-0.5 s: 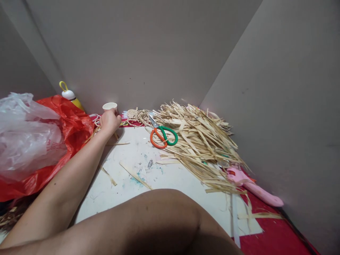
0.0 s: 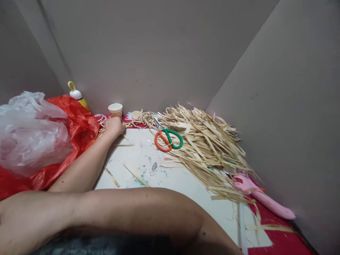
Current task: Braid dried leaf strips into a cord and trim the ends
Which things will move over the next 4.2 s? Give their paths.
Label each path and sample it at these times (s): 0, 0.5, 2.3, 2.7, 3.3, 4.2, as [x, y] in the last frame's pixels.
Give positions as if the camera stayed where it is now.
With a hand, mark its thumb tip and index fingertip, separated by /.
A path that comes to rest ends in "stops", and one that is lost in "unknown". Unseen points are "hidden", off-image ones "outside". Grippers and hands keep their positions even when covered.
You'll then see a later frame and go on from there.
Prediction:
hammer with dark handle: hidden [29, 216] [55, 150] [62, 152] stops
braided leaf cord with loose ends: [122, 127] [123, 127] [107, 130] [108, 129] stops
left hand: [124, 125]/[120, 125] [128, 127]/[125, 128] [125, 127]/[127, 127] unknown

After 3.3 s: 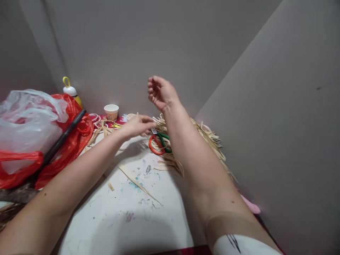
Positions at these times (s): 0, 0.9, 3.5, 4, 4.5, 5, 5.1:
braided leaf cord with loose ends: [105, 126] [105, 126] [105, 126] [105, 126] [105, 126] [104, 125] [101, 120]
left hand: [154, 124]/[155, 125] [196, 161]/[187, 159] unknown
right hand: [153, 78]/[148, 82] [213, 51]/[203, 49] [133, 158]/[136, 163] [135, 156]/[136, 160] [141, 129]/[143, 132] [137, 129]/[138, 133] [138, 128]/[140, 132]

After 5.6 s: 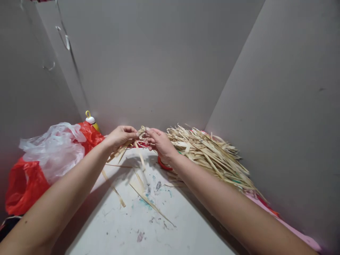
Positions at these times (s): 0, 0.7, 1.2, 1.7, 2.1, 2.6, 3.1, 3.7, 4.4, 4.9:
braided leaf cord with loose ends: [140, 135] [149, 148] [147, 150] [146, 151] [149, 151] [147, 151] [147, 151] [149, 151] [153, 151] [155, 153]
left hand: [140, 135]/[136, 136] [150, 150]/[148, 150] [148, 151]/[146, 152] [147, 151]/[145, 153] [146, 152]/[144, 153] [146, 154]/[143, 152] [147, 151]/[142, 151] [148, 150]/[146, 150] [151, 154]/[151, 157] [153, 156]/[154, 155]
right hand: [144, 131]/[144, 134] [149, 149]/[152, 150] [148, 150]/[151, 149] [148, 154]/[150, 151] [149, 152]/[152, 150] [148, 151]/[149, 150] [149, 154]/[150, 148] [148, 150]/[152, 151] [158, 140]/[165, 141] [154, 144]/[155, 150]

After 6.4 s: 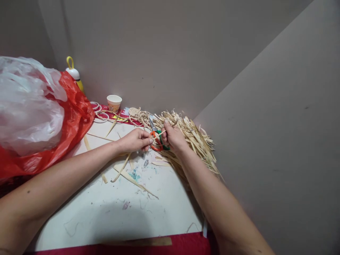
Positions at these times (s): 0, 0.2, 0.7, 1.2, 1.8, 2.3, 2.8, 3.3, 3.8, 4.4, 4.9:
braided leaf cord with loose ends: [156, 137] [157, 134] [158, 135] [158, 137] [158, 137] [147, 135] [149, 134] [144, 129] [137, 121] [135, 119] [133, 122]
left hand: [157, 141]/[150, 148] [159, 139]/[156, 146] [160, 139]/[158, 145] [158, 143]/[155, 150] [159, 142]/[157, 147] [150, 136]/[150, 139] [148, 136]/[150, 137] [146, 129]/[145, 127] [137, 125]/[135, 124] [133, 124]/[133, 122] [130, 127]/[133, 124]
right hand: [165, 117]/[164, 133] [164, 116]/[163, 130] [174, 118]/[166, 125] [172, 118]/[166, 129] [169, 122]/[168, 125] [158, 133]/[153, 126] [157, 125]/[153, 126] [146, 131]/[144, 135] [148, 122]/[144, 117] [142, 121]/[140, 121] [138, 123]/[137, 123]

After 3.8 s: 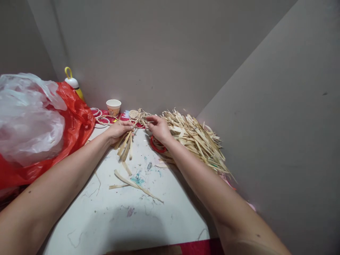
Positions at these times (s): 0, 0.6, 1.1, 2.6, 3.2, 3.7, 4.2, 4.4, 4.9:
left hand: [136, 129]/[135, 127] [133, 127]/[132, 126] [130, 130]/[133, 127] [132, 133]/[134, 135] [132, 133]/[133, 133] [134, 131]/[132, 132] [137, 132]/[137, 131] [136, 131]/[136, 132] [133, 130]/[133, 132]
right hand: [148, 124]/[144, 120] [142, 124]/[140, 124] [139, 126]/[138, 125] [137, 127]/[135, 128] [141, 130]/[138, 132] [140, 134]/[138, 135] [139, 131]/[136, 131] [140, 130]/[138, 129] [138, 128]/[131, 127]

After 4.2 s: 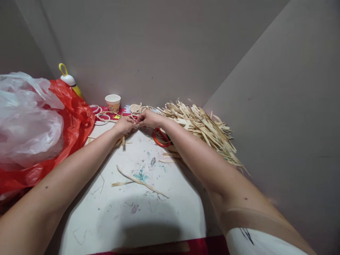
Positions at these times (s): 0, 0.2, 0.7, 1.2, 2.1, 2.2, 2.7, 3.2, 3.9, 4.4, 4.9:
left hand: [138, 127]/[138, 126] [138, 127]/[137, 128] [134, 125]/[135, 127] [134, 126]/[134, 125] [133, 124]/[134, 119] [134, 124]/[134, 121] [136, 126]/[135, 121] [135, 125]/[137, 124] [133, 127]/[135, 129] stops
right hand: [140, 126]/[137, 126] [141, 125]/[139, 125] [139, 123]/[132, 123] [138, 124]/[133, 125] [138, 123]/[135, 119] [139, 122]/[137, 120] [137, 125]/[137, 126] [139, 125]/[139, 126] [140, 126]/[141, 128] [141, 123]/[141, 122] [143, 123]/[142, 124]

